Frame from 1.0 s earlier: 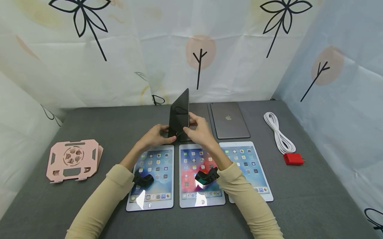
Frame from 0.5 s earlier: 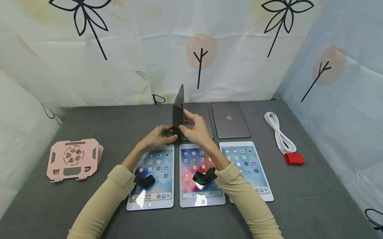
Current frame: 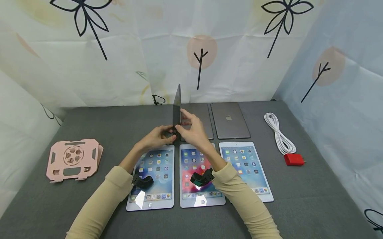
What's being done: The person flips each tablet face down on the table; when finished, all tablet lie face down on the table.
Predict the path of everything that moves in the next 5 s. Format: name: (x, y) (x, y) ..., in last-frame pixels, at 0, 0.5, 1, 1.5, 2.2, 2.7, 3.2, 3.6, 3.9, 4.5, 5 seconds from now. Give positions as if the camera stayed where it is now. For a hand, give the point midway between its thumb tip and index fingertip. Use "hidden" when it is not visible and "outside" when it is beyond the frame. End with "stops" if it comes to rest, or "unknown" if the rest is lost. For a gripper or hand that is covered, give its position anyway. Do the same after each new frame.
space gray tablet: (177, 112) (174, 111) (170, 111) (166, 114) (162, 115) (156, 120) (158, 122) (161, 121) stops
left hand: (173, 132) (167, 122) (164, 112) (161, 114) (155, 117) (145, 123) (146, 130) (148, 129) (149, 130) stops
right hand: (177, 117) (171, 118) (167, 124) (167, 132) (165, 135) (167, 133) (170, 131) (171, 132) (170, 134) (170, 140) (171, 141)

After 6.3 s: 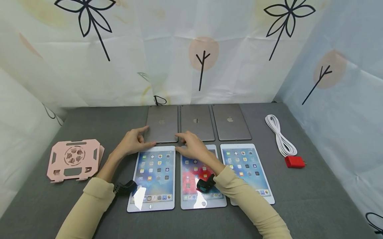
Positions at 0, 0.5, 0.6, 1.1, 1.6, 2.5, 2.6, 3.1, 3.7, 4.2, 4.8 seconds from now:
gold tablet with blue wallpaper: (247, 173) (247, 173) (247, 173) (247, 173) (247, 173) (247, 172) (247, 172) (249, 171) (256, 169) stops
left hand: (150, 135) (165, 143) (170, 146) (200, 153) (219, 154) (225, 156) (225, 156) (223, 163) (232, 163) (237, 163) (238, 156)
right hand: (174, 142) (210, 148) (219, 150) (251, 156) (251, 156) (250, 154) (251, 154) (255, 150) (260, 142) (255, 139) (251, 139)

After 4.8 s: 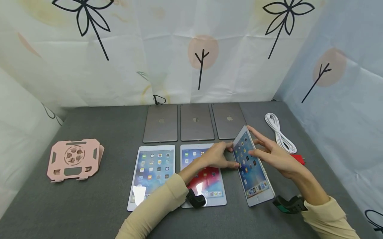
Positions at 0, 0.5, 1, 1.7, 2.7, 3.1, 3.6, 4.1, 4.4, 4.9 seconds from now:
gold tablet with blue wallpaper: (252, 167) (249, 167) (245, 167) (237, 165) (229, 171) (232, 172) (241, 172) (246, 171) stops
left hand: (237, 154) (234, 137) (236, 136) (229, 138) (216, 145) (217, 148) (223, 152) (227, 153) stops
right hand: (250, 138) (245, 138) (238, 143) (233, 150) (229, 156) (236, 154) (246, 153) (250, 152) stops

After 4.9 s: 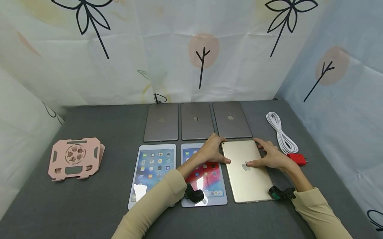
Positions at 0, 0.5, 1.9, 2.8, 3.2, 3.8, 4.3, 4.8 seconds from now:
left hand: (229, 152) (229, 151) (215, 149) (186, 155) (185, 156) (185, 156) (187, 155) (192, 154)
right hand: (250, 152) (250, 151) (226, 153) (214, 155) (213, 154) (215, 151) (216, 149) (219, 143)

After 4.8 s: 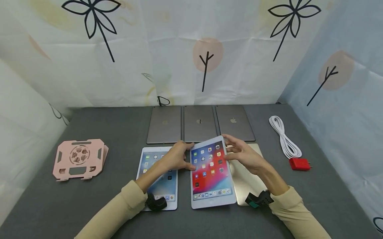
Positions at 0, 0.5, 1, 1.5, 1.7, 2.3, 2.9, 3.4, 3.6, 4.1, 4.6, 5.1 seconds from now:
gold tablet with red wallpaper: (211, 172) (219, 171) (222, 170) (223, 169) (221, 169) (210, 167) (206, 171) (201, 172) (200, 173) (205, 172) (205, 175) (205, 176)
left hand: (195, 156) (205, 156) (211, 156) (216, 157) (215, 154) (210, 137) (199, 140) (191, 143) (189, 144) (187, 151) (187, 155) (187, 156)
right hand: (222, 146) (227, 141) (225, 139) (222, 139) (221, 139) (211, 147) (209, 155) (211, 155) (212, 155) (216, 151) (214, 155) (213, 156)

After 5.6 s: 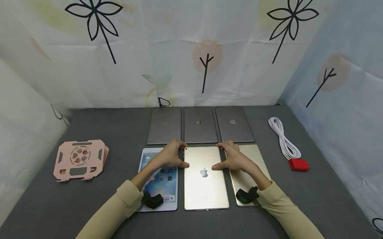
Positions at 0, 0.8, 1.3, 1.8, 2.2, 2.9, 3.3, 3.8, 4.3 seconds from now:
white tablet with blue wallpaper: (156, 179) (156, 179) (156, 179) (156, 179) (156, 179) (156, 177) (158, 176) (172, 175) (181, 174)
left hand: (187, 157) (187, 157) (169, 156) (147, 159) (145, 161) (144, 160) (146, 160) (161, 160) (173, 159)
right hand: (213, 157) (211, 158) (194, 157) (180, 156) (176, 158) (174, 153) (176, 153) (187, 150) (192, 146)

